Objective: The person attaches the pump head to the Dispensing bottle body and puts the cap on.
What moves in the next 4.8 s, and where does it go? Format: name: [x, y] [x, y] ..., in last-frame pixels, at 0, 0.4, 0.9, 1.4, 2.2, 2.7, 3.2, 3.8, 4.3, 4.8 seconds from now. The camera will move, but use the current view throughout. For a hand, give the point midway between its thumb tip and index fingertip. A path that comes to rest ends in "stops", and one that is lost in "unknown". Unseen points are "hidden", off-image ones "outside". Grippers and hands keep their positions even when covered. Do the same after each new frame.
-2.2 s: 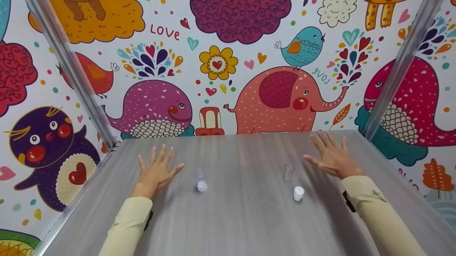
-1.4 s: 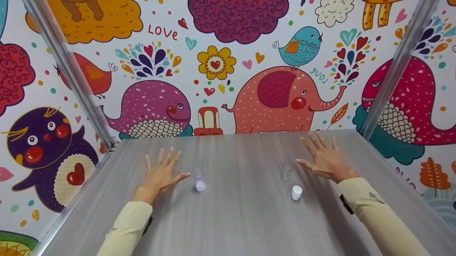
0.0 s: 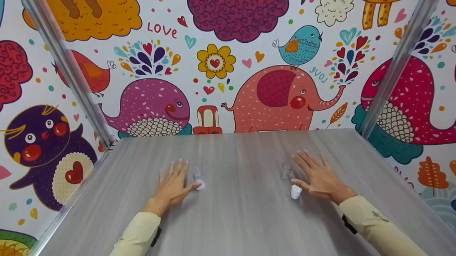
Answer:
white pump head: [296, 191] [296, 191] [296, 191] [296, 191] [296, 190] [295, 189] [293, 187] [293, 186] [292, 181] [286, 175]
left hand: [193, 176] [195, 177] [198, 175] [201, 177] [200, 178] [199, 181] stops
right hand: [292, 173] [291, 178] [290, 184] [291, 187] [290, 193] [290, 196] [289, 195] [290, 193] [289, 187] [285, 179]

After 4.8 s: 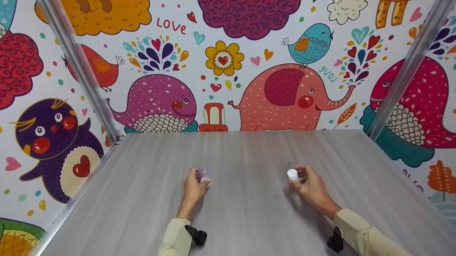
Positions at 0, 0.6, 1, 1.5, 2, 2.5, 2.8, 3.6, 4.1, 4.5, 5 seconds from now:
white pump head: [293, 175] [285, 171] [283, 168] [276, 167] [270, 165] [265, 162] [263, 160] [253, 158] [246, 159] [242, 160] [237, 163]
right hand: [291, 179] [283, 176] [281, 172] [274, 172] [269, 170] [263, 167] [261, 165] [251, 163] [243, 163] [239, 165] [234, 168]

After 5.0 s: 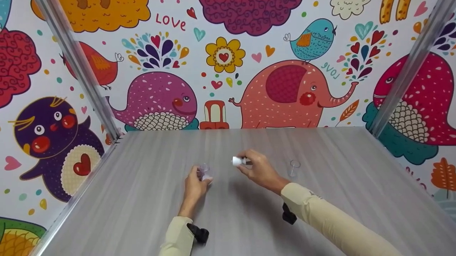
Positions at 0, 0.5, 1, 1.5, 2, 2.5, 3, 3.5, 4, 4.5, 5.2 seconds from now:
white pump head: [239, 161] [235, 161] [231, 158] [225, 157] [222, 157] [217, 156] [212, 156] [209, 156] [208, 156] [206, 155] [204, 158]
right hand: [235, 166] [232, 166] [229, 163] [223, 162] [220, 161] [215, 160] [210, 160] [205, 160] [204, 157] [203, 159] [201, 161]

